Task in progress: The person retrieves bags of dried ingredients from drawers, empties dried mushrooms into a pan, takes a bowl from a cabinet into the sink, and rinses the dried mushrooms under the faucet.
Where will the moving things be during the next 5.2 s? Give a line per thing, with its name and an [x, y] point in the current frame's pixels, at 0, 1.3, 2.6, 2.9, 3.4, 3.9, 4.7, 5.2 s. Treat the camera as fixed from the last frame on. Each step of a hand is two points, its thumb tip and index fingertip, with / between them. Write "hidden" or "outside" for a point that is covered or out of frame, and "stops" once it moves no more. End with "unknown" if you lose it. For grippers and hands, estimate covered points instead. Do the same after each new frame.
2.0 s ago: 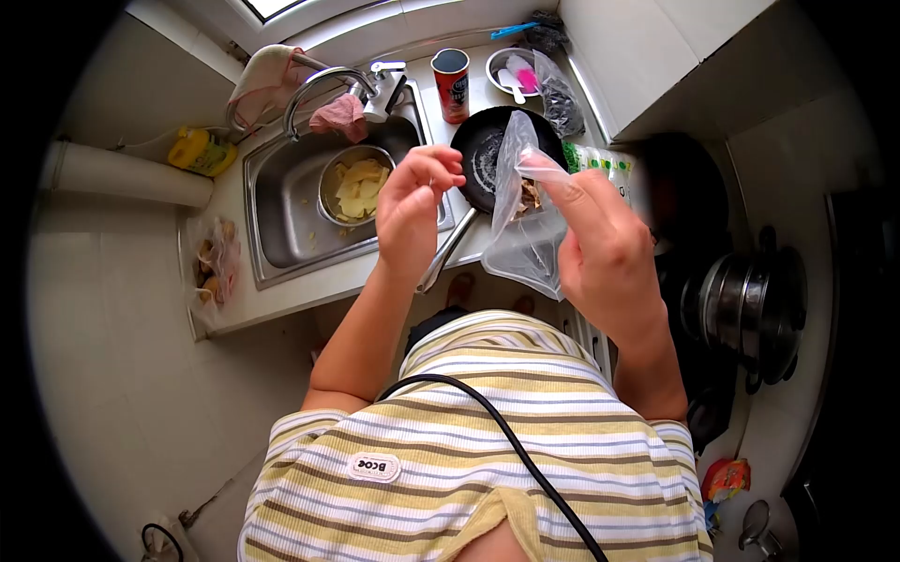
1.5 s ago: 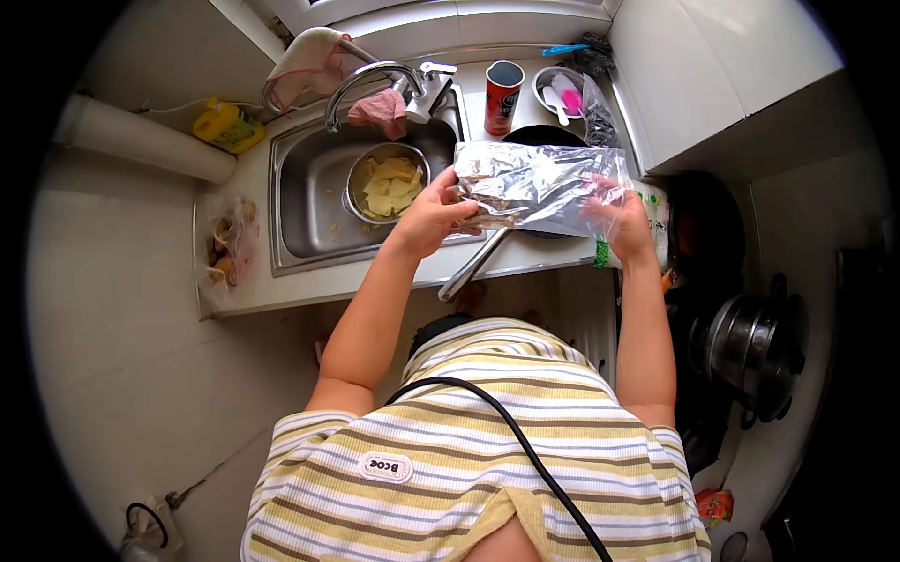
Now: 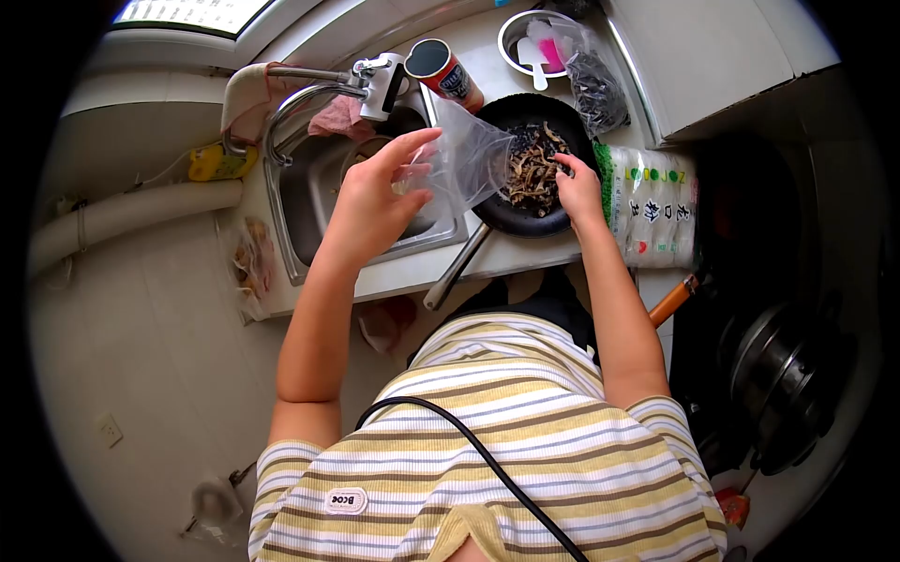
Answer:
clear plastic zip bag: [464, 157] [426, 223] [484, 188] [467, 169] [447, 115] [466, 148] [457, 4] [453, 36]
left hand: [426, 196]/[438, 132] [366, 245]/[363, 227] [430, 207]/[442, 175] [390, 179]/[394, 168] [379, 169]/[385, 178] [411, 189]/[406, 196] [306, 18]/[319, 12] [388, 149]/[393, 140]
right hand: [562, 171]/[560, 155] [568, 176]/[563, 163] [510, 155]/[504, 133] [508, 129]/[514, 123] [544, 139]/[542, 147] [531, 164]/[533, 168] outside [584, 40]/[586, 45]

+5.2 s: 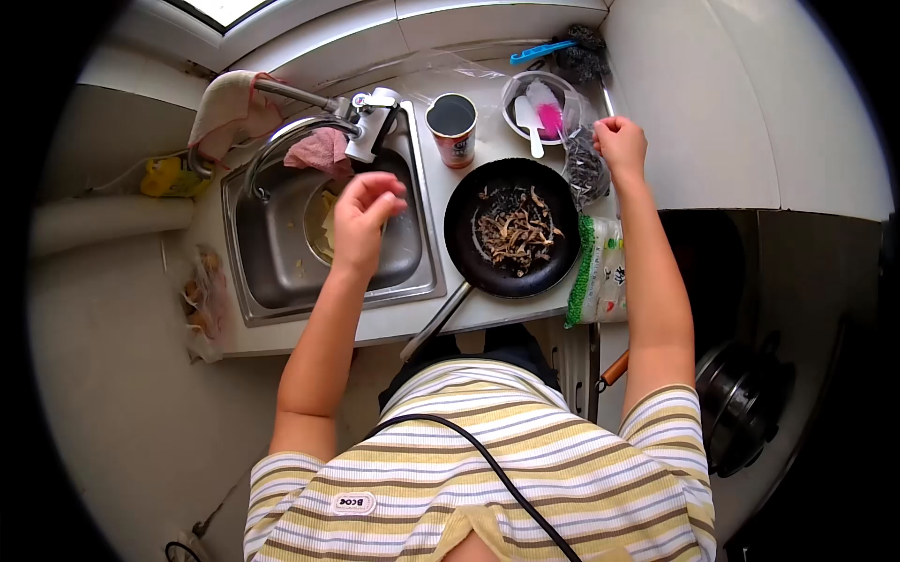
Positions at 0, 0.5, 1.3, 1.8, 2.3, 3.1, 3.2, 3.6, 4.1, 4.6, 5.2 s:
steel bowl of potato slices: [330, 222] [330, 222] [330, 222] [330, 222] [330, 222] [330, 222] [330, 222] [318, 223] [217, 247] [171, 251] [160, 254]
plastic bag of potatoes: [201, 298] [201, 298] [201, 298] [201, 298] [201, 298] [201, 298] [201, 298] [201, 298] [201, 298] [194, 307] [182, 317]
left hand: [402, 212]/[407, 202] [455, 269]/[459, 265] [440, 300]/[443, 296] [422, 314]/[424, 309] [316, 287]/[315, 281] [288, 232]/[287, 226] [301, 229]/[305, 221] [305, 246]/[307, 237] [190, 290]/[173, 269] [178, 329]/[175, 326] [166, 335]/[161, 324]
right hand: [596, 123]/[596, 127] [536, 240]/[543, 217] [549, 234]/[549, 231] [545, 259]/[525, 216] [529, 252]/[522, 220] [383, 257]/[399, 245] [380, 248]/[403, 232] [363, 245]/[364, 230] [271, 246]/[270, 233] [220, 234]/[222, 223] [213, 241]/[216, 228]

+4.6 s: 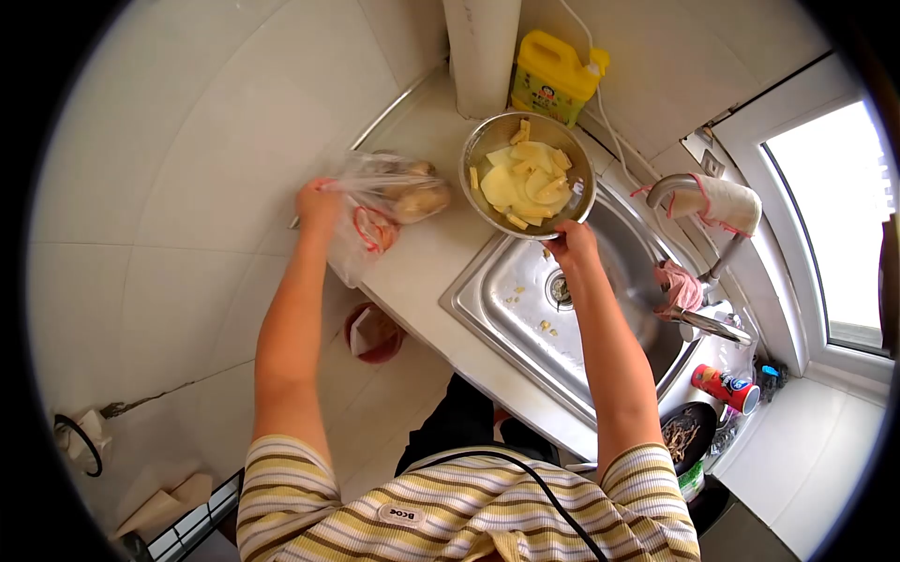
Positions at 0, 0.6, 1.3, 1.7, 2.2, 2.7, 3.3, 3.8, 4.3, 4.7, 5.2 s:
steel bowl of potato slices: [527, 176] [503, 158] stops
white cabinet door with black handle: hidden hidden hidden outside outside outside outside outside [371, 554] stops
left hand: [338, 195]/[334, 185] [337, 199]/[343, 176] [613, 498]/[636, 496] outside outside outside outside outside outside outside outside
right hand: [556, 225]/[558, 211] [524, 204]/[533, 193] [616, 529]/[610, 524] outside outside outside outside outside outside outside outside

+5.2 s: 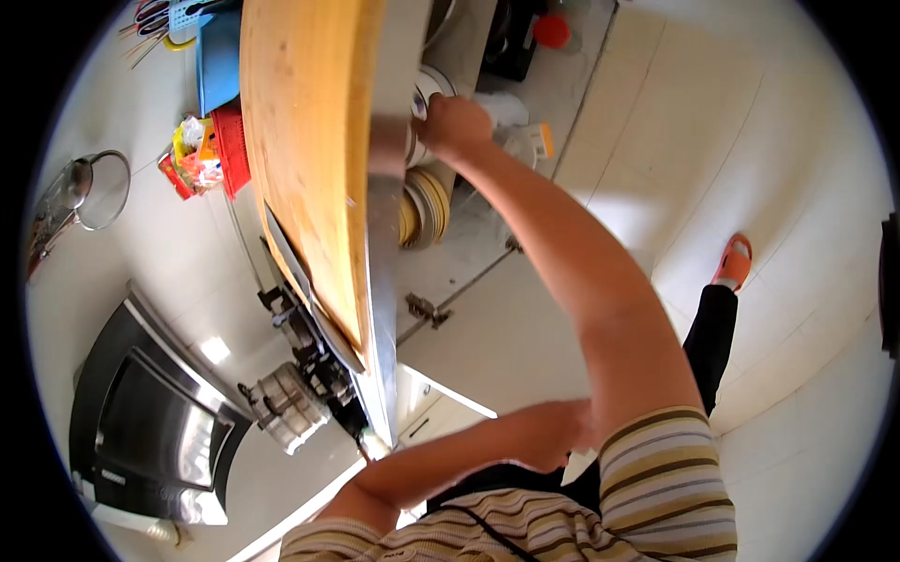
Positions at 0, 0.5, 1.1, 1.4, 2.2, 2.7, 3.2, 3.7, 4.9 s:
white cabinet door with black handle: [726, 8] [726, 8] [726, 8] [726, 8] outside outside hidden hidden hidden
white cabinet door with black handle: [499, 344] [545, 360] [545, 360] [545, 360] [545, 360] [545, 360] [545, 360] hidden hidden
white ceramic bowl: [419, 124] [448, 137] [494, 162] [523, 179] hidden outside outside outside [488, 512]
left hand: [562, 449]/[602, 438] [554, 465]/[590, 419] [414, 200]/[441, 181] [532, 251]/[538, 223] outside outside outside outside [499, 512]/[502, 507]
right hand: [413, 120]/[439, 118] [380, 126]/[393, 118] [440, 137]/[449, 129] [620, 171]/[632, 182] [838, 172]/[832, 144] [507, 534]/[517, 525] [443, 553]/[453, 555] [417, 531]/[423, 531] [431, 510]/[439, 510]

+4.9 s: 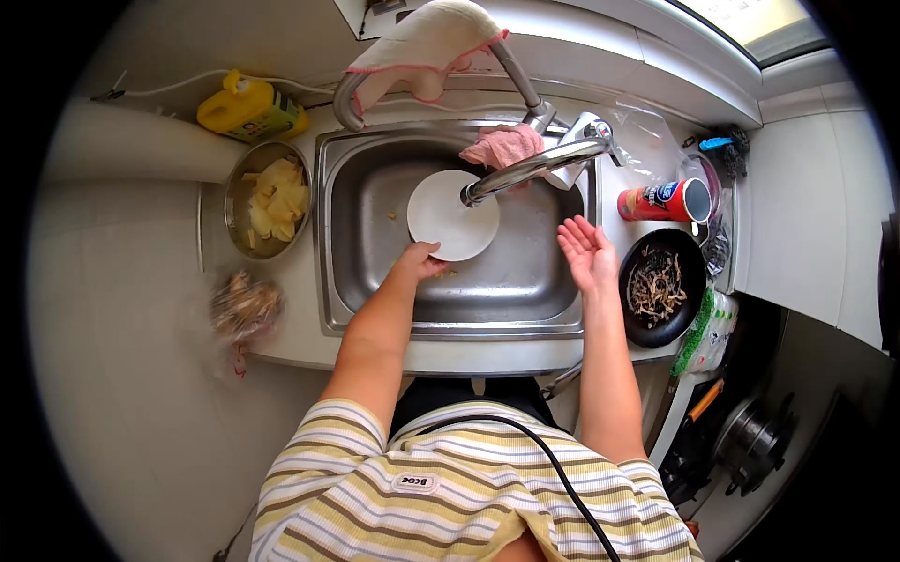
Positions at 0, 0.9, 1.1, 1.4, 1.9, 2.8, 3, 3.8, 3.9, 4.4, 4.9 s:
small bunch of dried mushrooms: hidden hidden hidden hidden hidden hidden hidden hidden [665, 296] [686, 296] [517, 252]
curved chrome faucet: [541, 163] [574, 199] [581, 207] [583, 204] [591, 204] [602, 223] [572, 211] [589, 164] stops
left hand: [439, 243]/[439, 239] [534, 230]/[560, 235] [558, 254]/[569, 239] [567, 256]/[571, 249] [504, 242]/[499, 250] [521, 265]/[524, 258] [481, 263]/[478, 263] [526, 280]/[527, 277] [562, 297]/[563, 295] [485, 247]/[488, 244] [463, 224]/[504, 213]
right hand: [599, 225]/[576, 218] [545, 247]/[524, 236] [524, 244]/[503, 230] [548, 259]/[533, 252] [561, 263]/[539, 252] [586, 289]/[594, 267] [545, 265]/[546, 253] [659, 294]/[686, 284] [657, 294]/[676, 286] [688, 300]/[689, 290] [530, 254]/[524, 240]

